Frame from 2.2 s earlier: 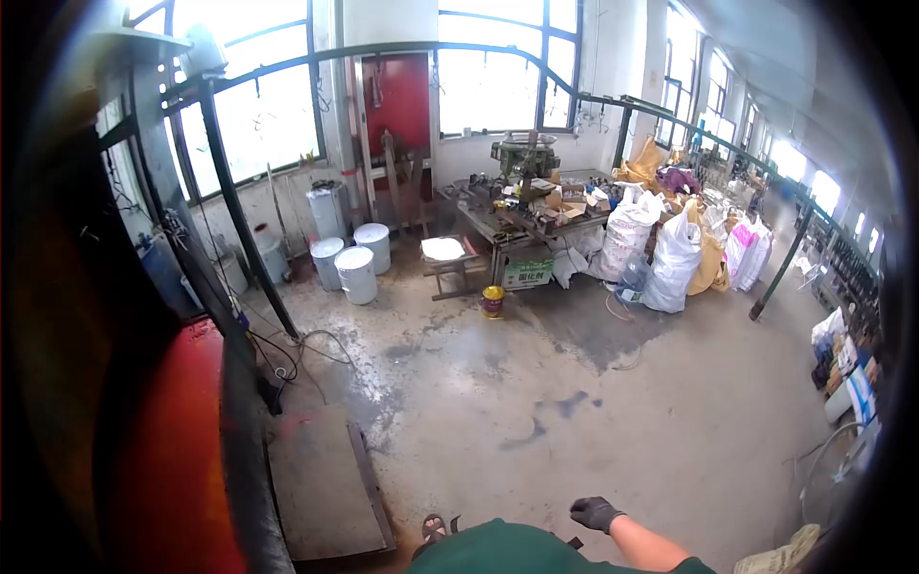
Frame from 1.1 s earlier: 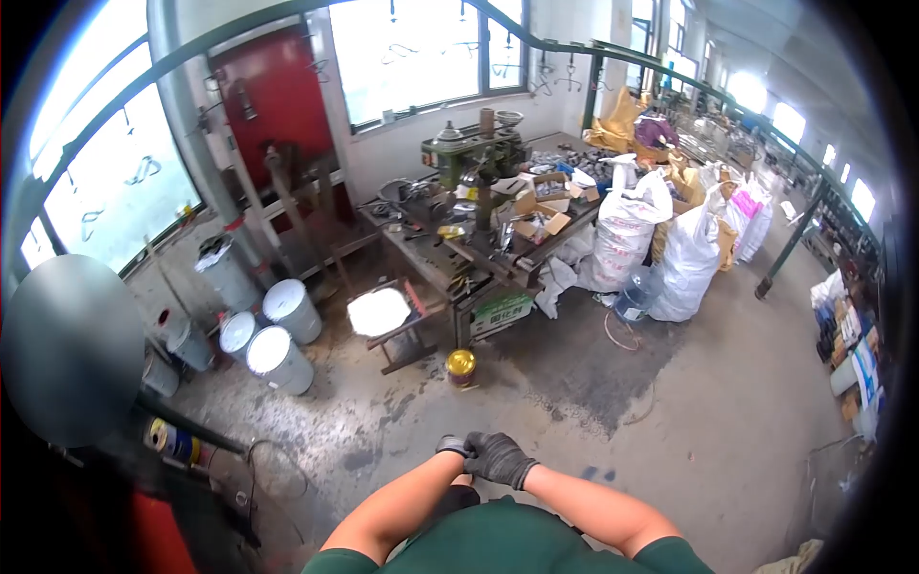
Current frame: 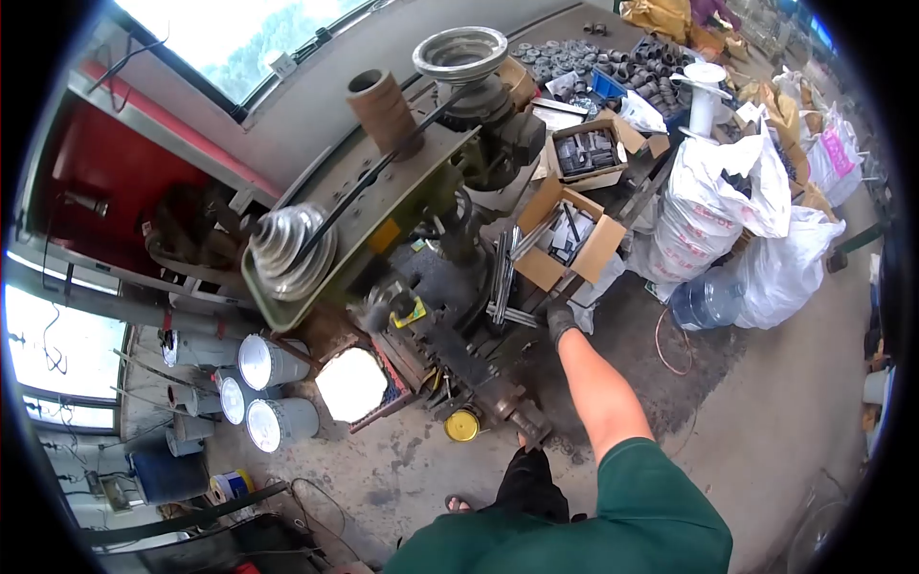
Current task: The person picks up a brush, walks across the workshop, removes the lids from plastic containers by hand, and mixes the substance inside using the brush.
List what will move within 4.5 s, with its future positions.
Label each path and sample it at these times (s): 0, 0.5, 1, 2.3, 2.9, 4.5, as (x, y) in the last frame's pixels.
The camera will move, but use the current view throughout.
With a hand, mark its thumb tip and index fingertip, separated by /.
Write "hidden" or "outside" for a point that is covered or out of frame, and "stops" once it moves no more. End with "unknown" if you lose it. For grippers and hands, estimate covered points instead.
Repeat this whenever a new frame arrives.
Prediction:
bunch of metal rods: (504, 273) (507, 271) (542, 339) (445, 568) (517, 522) (545, 283)
left hand: (370, 533)/(382, 541) (372, 497)/(378, 502) (383, 491)/(387, 490) outside/(379, 573) unknown
right hand: (541, 302)/(539, 305) (519, 241)/(512, 244) (533, 400)/(528, 401) outside/(520, 573) (539, 556)/(550, 551) (539, 299)/(537, 303)

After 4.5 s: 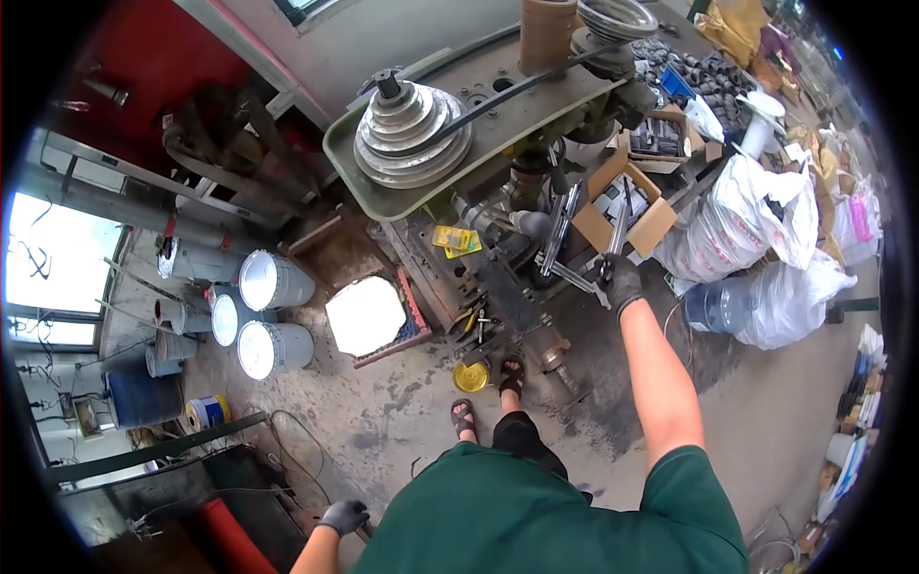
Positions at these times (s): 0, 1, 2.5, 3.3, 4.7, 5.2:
left hand: (369, 514)/(365, 509) (342, 525)/(346, 522) (204, 420)/(208, 412) (202, 424)/(206, 423) (167, 389)/(172, 394) (139, 354)/(140, 354)
right hand: (607, 256)/(604, 259) (534, 388)/(542, 379) (163, 429)/(165, 423) (159, 426)/(160, 422) (151, 330)/(151, 330) (126, 307)/(127, 305)

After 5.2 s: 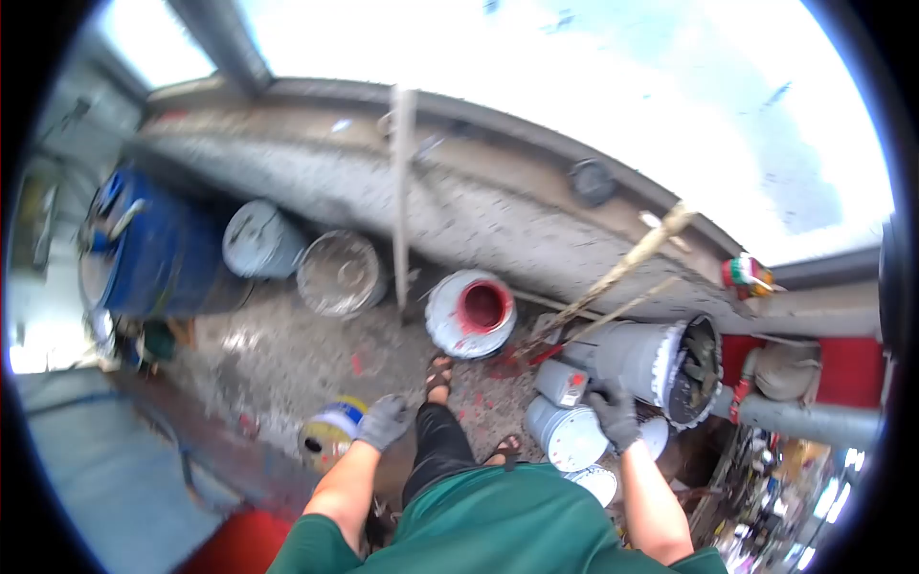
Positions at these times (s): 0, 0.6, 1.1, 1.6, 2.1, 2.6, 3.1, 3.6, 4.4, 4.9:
small wooden-handled brush: (665, 232) (665, 232) (689, 249) (716, 366) (681, 477) (624, 521) (569, 558) outside outside outside
left hand: (410, 412)/(404, 406) (391, 390)/(398, 383) (430, 392)/(430, 384) (602, 370)/(602, 353) (685, 458)/(689, 458) (634, 518)/(639, 510) (589, 559)/(587, 553) outside outside outside
right hand: (592, 396)/(592, 390) (696, 284)/(698, 273) (702, 265)/(701, 260) (722, 389)/(724, 383) (686, 496)/(701, 484) (633, 527)/(638, 519) (572, 568)/(576, 563) outside outside outside

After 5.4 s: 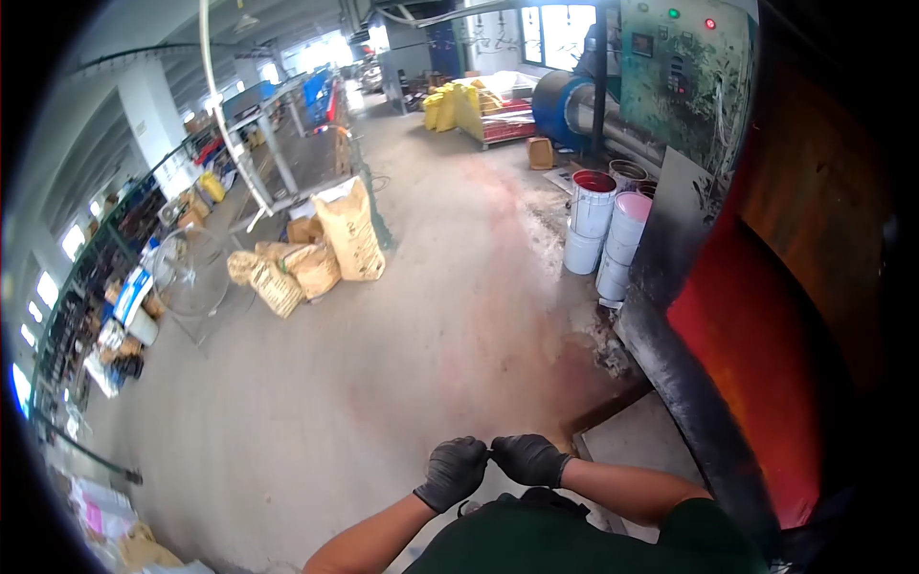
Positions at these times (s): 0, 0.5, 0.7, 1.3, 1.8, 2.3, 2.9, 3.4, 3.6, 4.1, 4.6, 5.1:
small wooden-handled brush: (490, 453) (465, 237) hidden hidden hidden hidden hidden hidden hidden hidden hidden (430, 94)
left hand: (487, 454)/(480, 457) (461, 237)/(456, 242) (403, 223)/(402, 229) (400, 180)/(399, 183) (393, 185)/(391, 189) (390, 129)/(388, 133) (387, 136)/(386, 139) (380, 111)/(379, 113) (380, 107)/(380, 108) (382, 116)/(381, 119) (394, 95)/(393, 96) (413, 97)/(413, 97)
right hand: (494, 458)/(499, 455) (468, 236)/(473, 243) (473, 188)/(478, 191) (527, 246)/(531, 250) (474, 125)/(475, 128) (473, 149)/(477, 149) (434, 99)/(435, 100) (434, 106)/(435, 106) (433, 109)/(435, 109) (414, 84)/(415, 85) (421, 84)/(421, 85) (428, 93)/(430, 95)

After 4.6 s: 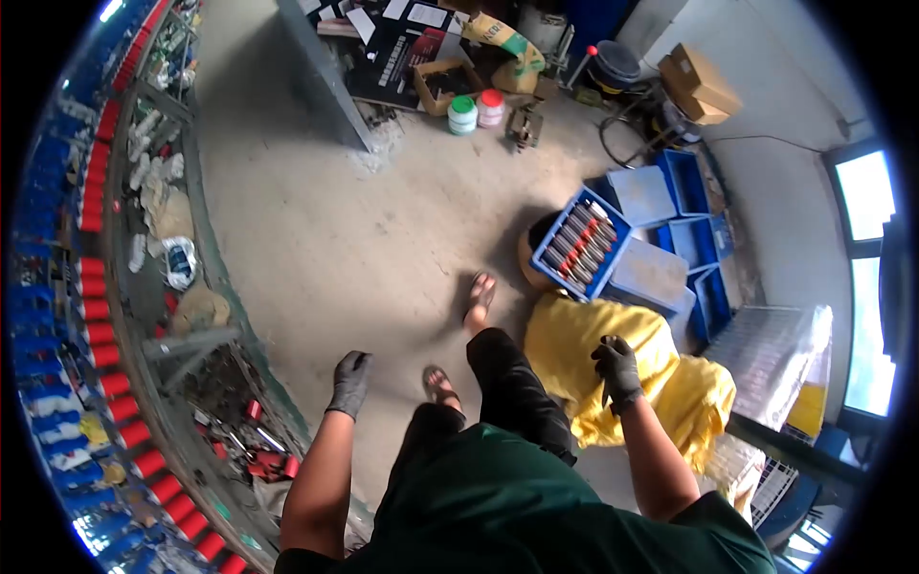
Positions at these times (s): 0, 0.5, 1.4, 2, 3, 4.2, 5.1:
small wooden-handled brush: hidden (536, 152) (462, 90) (466, 95) (474, 96) (486, 128) (479, 108)
green screw lid: (462, 105) (462, 105) (458, 107) (461, 115) (469, 114) (469, 154) (472, 157)
left hand: (369, 357)/(369, 362) (441, 169)/(436, 160) (459, 121)/(460, 98) (463, 119)/(464, 103) (458, 124)/(460, 104) (456, 111)/(459, 112) (460, 112)/(460, 112)
right hand: (602, 342)/(598, 342) (532, 155)/(532, 152) (451, 106)/(461, 94) (454, 109)/(463, 100) (454, 103)/(470, 98) (468, 136)/(483, 125) (461, 116)/(476, 106)

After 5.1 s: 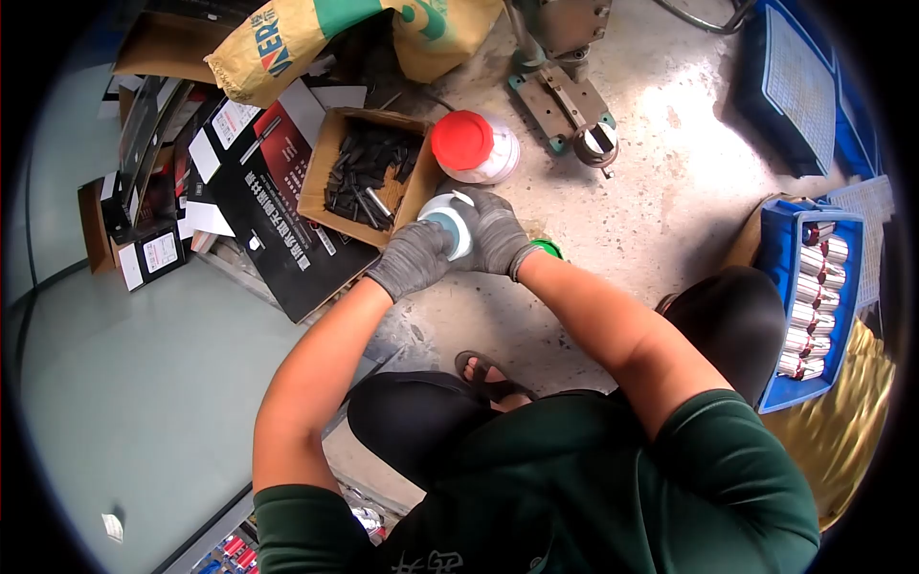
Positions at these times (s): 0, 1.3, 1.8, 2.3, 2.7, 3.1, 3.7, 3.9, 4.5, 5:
small wooden-handled brush: (462, 198) (555, 197) (534, 153) (504, 116) (504, 118) (505, 119) (506, 119) (501, 114) (523, 130) (498, 108)
translucent inner lid: (441, 234) (445, 284) stops
left hand: (441, 253)/(441, 249) (439, 297)/(439, 288) (394, 230)/(389, 208) (477, 168)/(497, 119) (496, 175)/(495, 112) (476, 180)/(489, 123) (491, 160)/(458, 113) (497, 156)/(456, 113) (482, 164)/(473, 108) (476, 170)/(485, 114)
right hand: (453, 260)/(452, 200) (554, 220)/(551, 189) (532, 183)/(528, 138) (474, 179)/(487, 111) (477, 179)/(488, 115) (480, 186)/(492, 118) (481, 173)/(493, 111) (482, 173)/(494, 113) (486, 188)/(512, 125) (472, 173)/(483, 111)

